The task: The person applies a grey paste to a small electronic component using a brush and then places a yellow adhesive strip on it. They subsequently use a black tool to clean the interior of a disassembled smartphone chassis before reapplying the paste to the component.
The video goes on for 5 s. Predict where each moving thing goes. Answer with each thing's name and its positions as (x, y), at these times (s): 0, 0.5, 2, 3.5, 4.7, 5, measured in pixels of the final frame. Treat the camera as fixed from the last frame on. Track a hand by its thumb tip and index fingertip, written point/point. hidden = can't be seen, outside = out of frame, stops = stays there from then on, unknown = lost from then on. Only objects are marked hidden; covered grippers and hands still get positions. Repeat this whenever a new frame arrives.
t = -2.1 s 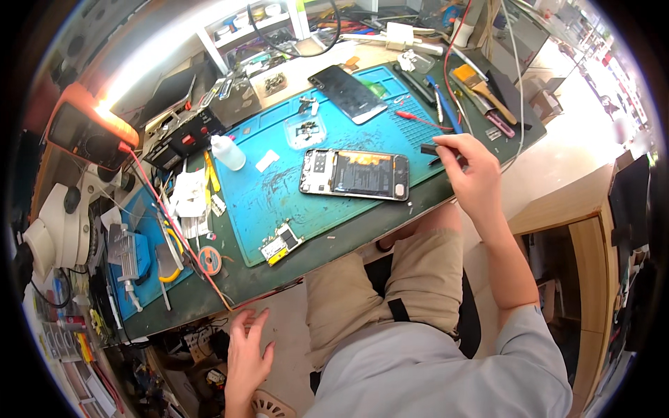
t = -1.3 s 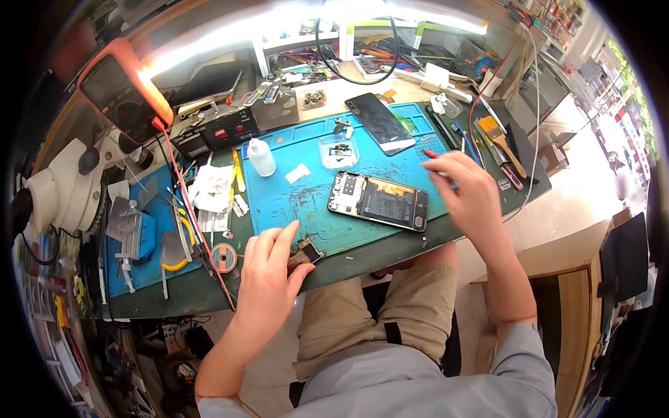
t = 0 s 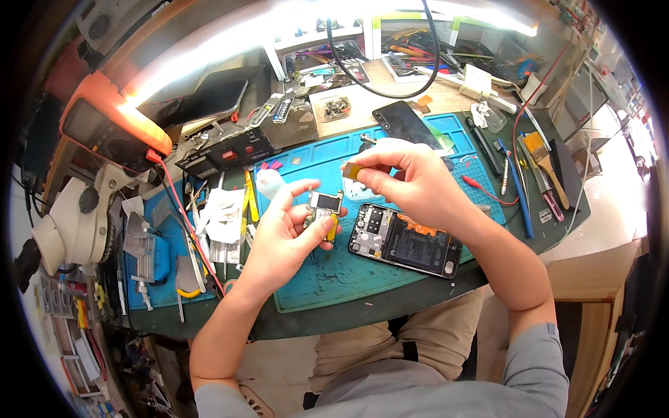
small phone circuit board: (325, 209) (314, 205) (306, 199) (313, 239) stops
metal shield with yellow film: (352, 170) (333, 209) (325, 194) (353, 270) stops
left hand: (332, 218)/(324, 186) (329, 221)/(328, 217) (315, 206)/(319, 191) (304, 253)/(307, 229) (367, 333)/(366, 319) (361, 303)/(374, 321)
right hand: (358, 174)/(346, 167) (343, 213)/(338, 206) (348, 193)/(343, 186) (291, 28)/(302, 24) (377, 350)/(389, 324) (401, 354)/(399, 353)

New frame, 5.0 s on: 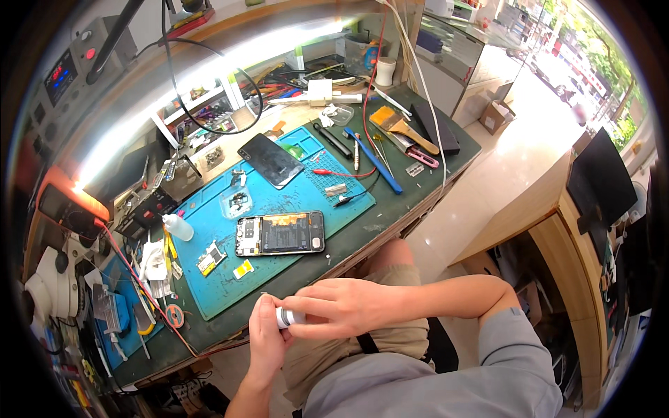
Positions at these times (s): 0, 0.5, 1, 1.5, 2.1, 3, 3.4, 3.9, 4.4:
small jar of grey paste: (283, 318) (242, 301) (226, 288) (221, 289) stops
white jar lid: (297, 317) (296, 185) (302, 190) stops
left hand: (262, 295)/(282, 309) (253, 303)/(236, 282) (243, 295)/(211, 275) (168, 333)/(158, 328) (169, 337)/(162, 332) (174, 327)/(171, 319) (177, 336)/(171, 325) (184, 348)/(176, 337) (176, 339)/(168, 330)
right hand: (310, 329)/(297, 323) (303, 188)/(304, 179) (352, 192)/(341, 184) outside outside (407, 417)/outside (269, 180)/(248, 173) (222, 118)/(221, 111) (238, 115)/(242, 112)

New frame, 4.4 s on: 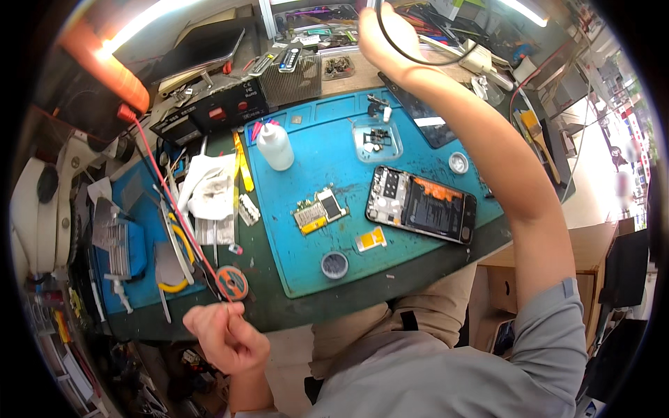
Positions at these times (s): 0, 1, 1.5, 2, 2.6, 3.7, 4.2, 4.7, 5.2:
small jar of grey paste: (334, 265) (334, 265) (327, 261) (338, 277) (330, 272) (330, 278) stops
gold-handled craft knife: hidden (394, 328) (478, 297) (416, 303) (394, 294) (401, 317) (395, 305) (387, 303) (386, 301)
left hand: (226, 314)/(220, 306) (392, 341)/(395, 325) (330, 266)/(319, 239) (338, 277)/(331, 261) (333, 277)/(318, 258) (315, 283)/(323, 255) (320, 282)/(322, 253) (321, 280)/(320, 255) unknown
right hand: (368, 31)/(372, 30) (399, 352)/(394, 315) (459, 302)/(442, 291) (379, 313)/(383, 294) (359, 299)/(366, 282) (374, 318)/(379, 304) (366, 306)/(374, 292) (358, 302)/(365, 289) (354, 303)/(363, 288)

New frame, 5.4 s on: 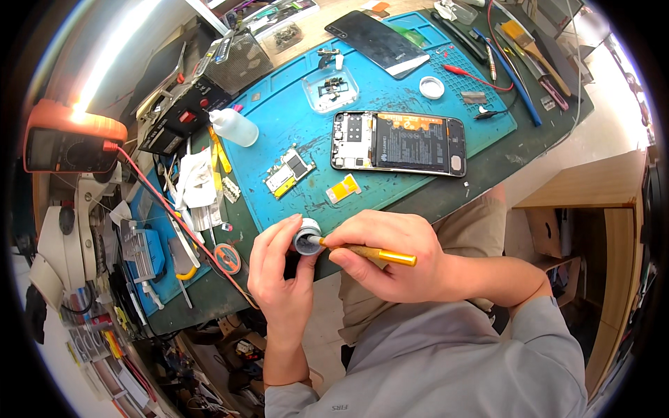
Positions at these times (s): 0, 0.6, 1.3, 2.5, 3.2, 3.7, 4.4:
small phone circuit board: (289, 172) (289, 172) (289, 172) (286, 174) (300, 232) (298, 232) hidden
small jar of grey paste: (307, 238) (306, 237) (309, 229) (288, 114) stops
gold-handled craft knife: (366, 251) (367, 234) (386, 200) (457, 161) (382, 209) (384, 221) (379, 233)
left hand: (313, 244)/(299, 219) (316, 245)/(297, 217) (323, 238)/(298, 211) (290, 191)/(267, 159) (307, 248)/(282, 218) (307, 249)/(281, 218) unknown
right hand: (336, 255)/(333, 241) (339, 246)/(337, 236) (379, 196)/(359, 195) (480, 143)/(444, 148) (367, 214)/(358, 207) (367, 227)/(358, 217) (371, 236)/(350, 231)

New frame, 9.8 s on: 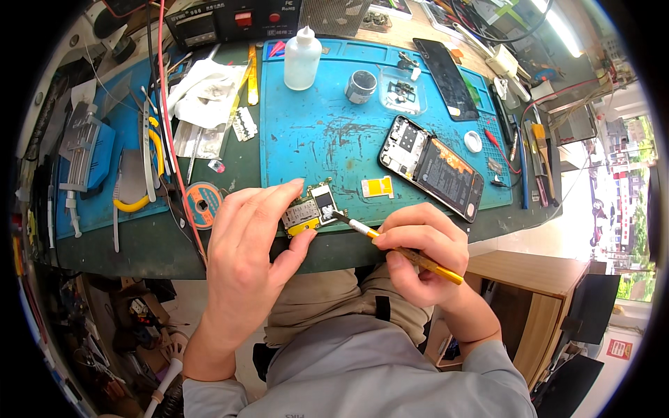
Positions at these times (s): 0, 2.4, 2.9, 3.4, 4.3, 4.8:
gold-handled craft knife: (405, 251) (413, 235) (411, 234) (406, 243) (402, 250) (404, 253)
right hand: (393, 251)/(381, 240) (396, 232)/(391, 219) (392, 232)/(387, 217) (386, 240)/(383, 224) (383, 249)/(379, 237) (386, 249)/(380, 241)

